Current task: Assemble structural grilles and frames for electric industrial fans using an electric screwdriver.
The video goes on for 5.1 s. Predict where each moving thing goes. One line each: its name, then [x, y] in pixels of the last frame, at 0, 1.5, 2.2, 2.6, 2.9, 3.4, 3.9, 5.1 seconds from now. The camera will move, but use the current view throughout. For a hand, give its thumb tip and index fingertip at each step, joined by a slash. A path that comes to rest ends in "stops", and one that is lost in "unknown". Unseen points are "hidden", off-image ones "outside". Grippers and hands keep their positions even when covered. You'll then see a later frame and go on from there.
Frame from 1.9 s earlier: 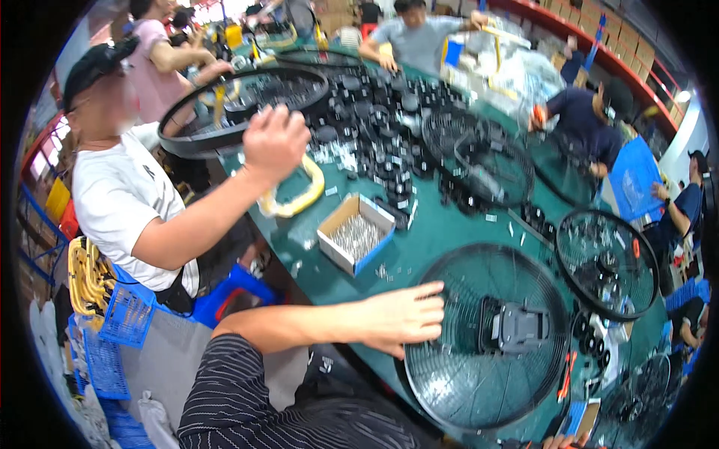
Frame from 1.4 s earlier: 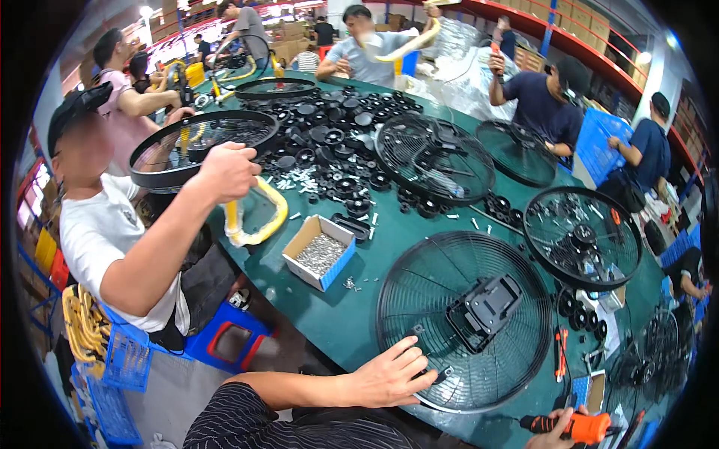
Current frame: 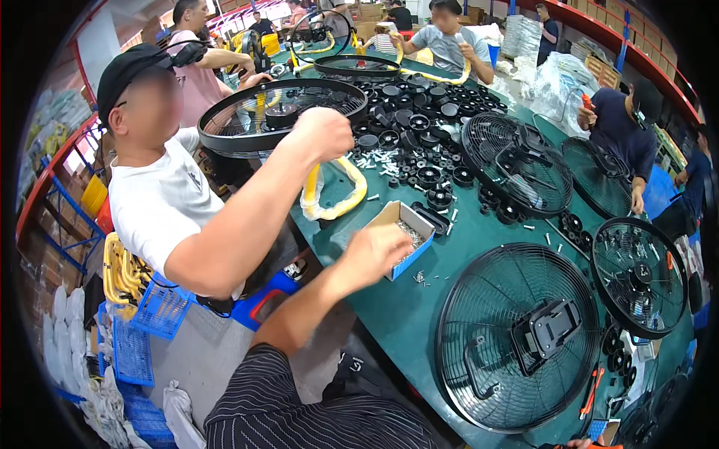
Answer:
black fan grille with motor mount and handle: [519, 337] [519, 337] [519, 337] [519, 337] [519, 337] [519, 337] [511, 333] [509, 352]
orange and black electric screwdriver: [590, 446] outside [477, 397] [475, 375] [470, 365] [465, 368] [539, 423] outside
small silver screw: hidden [423, 435] [447, 356] [443, 352] [440, 350] [439, 353] hidden hidden
left hand: [410, 253]/[410, 247] [420, 440]/[431, 434] [431, 380]/[420, 363] [431, 380]/[416, 361] [429, 381]/[415, 362] [429, 382]/[418, 362] [433, 374]/[465, 350] [403, 238]/[402, 225]
right hand: [585, 446]/[594, 444] outside [465, 423]/[501, 399] [457, 392]/[496, 365] [458, 375]/[494, 352] [449, 383]/[467, 363] outside/[564, 421] outside

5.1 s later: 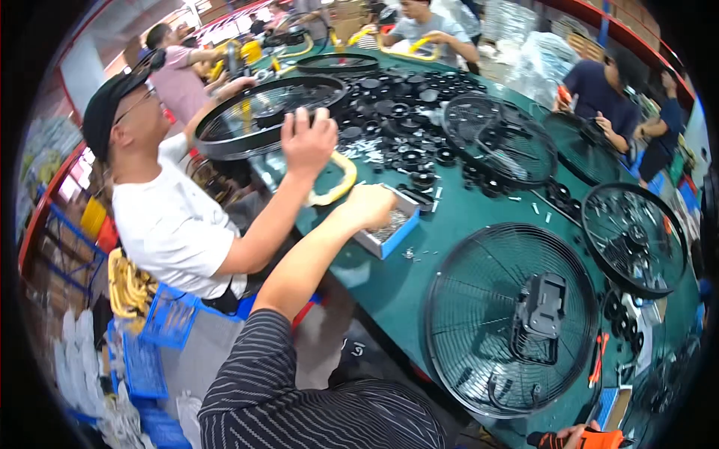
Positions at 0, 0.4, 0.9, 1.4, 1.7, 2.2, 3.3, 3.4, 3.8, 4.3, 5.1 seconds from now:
orange and black electric screwdriver: [579, 439] [592, 427] [580, 436] [516, 395] [506, 379] [500, 377] [479, 340] [478, 339] [470, 342] [458, 347] outside
small silver screw: hidden hidden hidden [426, 368] [429, 365] [420, 377] [434, 335] [434, 334] [433, 336] [430, 338] hidden
left hand: [389, 218]/[387, 206] [379, 228]/[383, 225] [406, 247]/[414, 245] [421, 368]/[438, 370] [424, 365]/[441, 366] [418, 380]/[436, 374] [426, 368]/[412, 352] [425, 367]/[412, 352] [423, 370]/[411, 354] [427, 367]/[414, 352] [461, 405]/[496, 383]
right hand: [580, 426]/[594, 422] [587, 417]/[595, 414] [599, 445]/[609, 430] [564, 414]/[580, 370] [542, 395]/[556, 358] [528, 390]/[547, 357] [476, 348]/[501, 322] [474, 349]/[500, 322] [457, 362]/[484, 323] [432, 369]/[449, 346] unknown

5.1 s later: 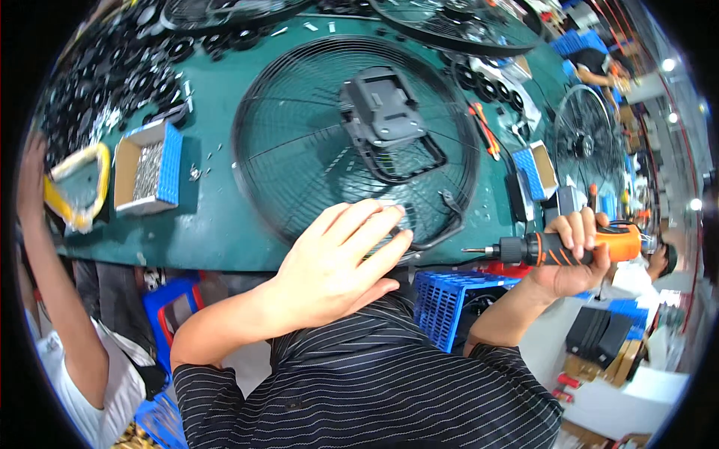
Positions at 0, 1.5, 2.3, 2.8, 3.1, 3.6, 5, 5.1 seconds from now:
black fan grille with motor mount and handle: [357, 146] hidden [121, 31] [163, 6] [134, 27] stops
orange and black electric screwdriver: [565, 247] [492, 214] [493, 198] [493, 188] stops
black fan grille with deep rim: [461, 17] [461, 17] [461, 17] [461, 17] [461, 17] [455, 6] outside outside
right hand: [607, 252]/[607, 220] [509, 199]/[500, 189] [520, 202]/[500, 203] [478, 187]/[502, 185] [482, 190]/[501, 182] [466, 237]/[480, 232] [463, 232]/[470, 228] [463, 231]/[470, 230]

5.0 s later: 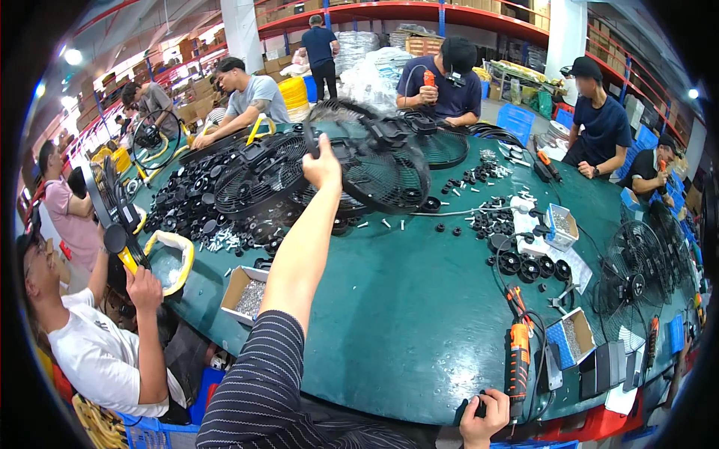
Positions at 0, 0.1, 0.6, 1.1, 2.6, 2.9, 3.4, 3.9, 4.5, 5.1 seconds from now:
black fan grille with deep rim: [368, 155] [367, 166] [366, 174] [366, 182] stops
black plastic fan frame ring: hidden hidden outside outside [396, 341] [407, 341] [391, 344] [418, 340] [393, 330] [365, 342]
left hand: [326, 133]/[322, 153] [315, 147]/[314, 170] [279, 175]/[271, 168] [323, 245]/[321, 233] [287, 387]/[276, 369] [293, 368]/[286, 352] [308, 354]/[304, 334] [304, 346]/[298, 323] [309, 345]/[305, 322] [311, 359]/[297, 332]
right hand: [478, 399]/[485, 395] [478, 398]/[484, 397] [476, 425]/[489, 426] outside [496, 369]/[482, 376] [497, 389]/[522, 365] [493, 393]/[511, 369] [498, 401]/[524, 376] [477, 395]/[511, 374] [482, 382]/[506, 360]

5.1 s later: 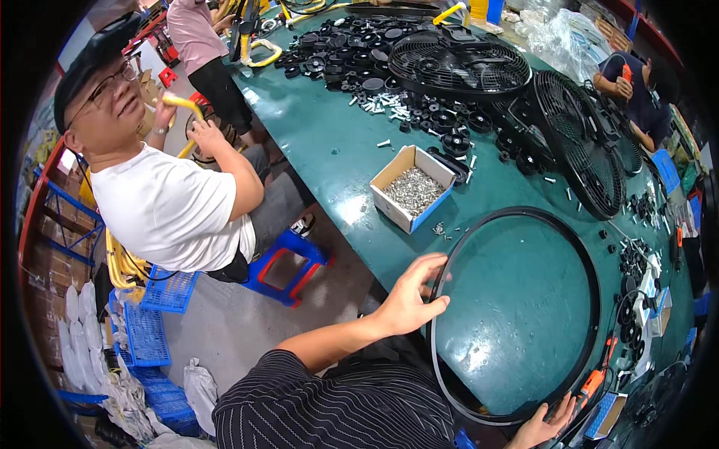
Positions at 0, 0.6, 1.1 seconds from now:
left hand: [447, 299]/[448, 261] [428, 279]/[441, 286] [426, 276]/[435, 270]

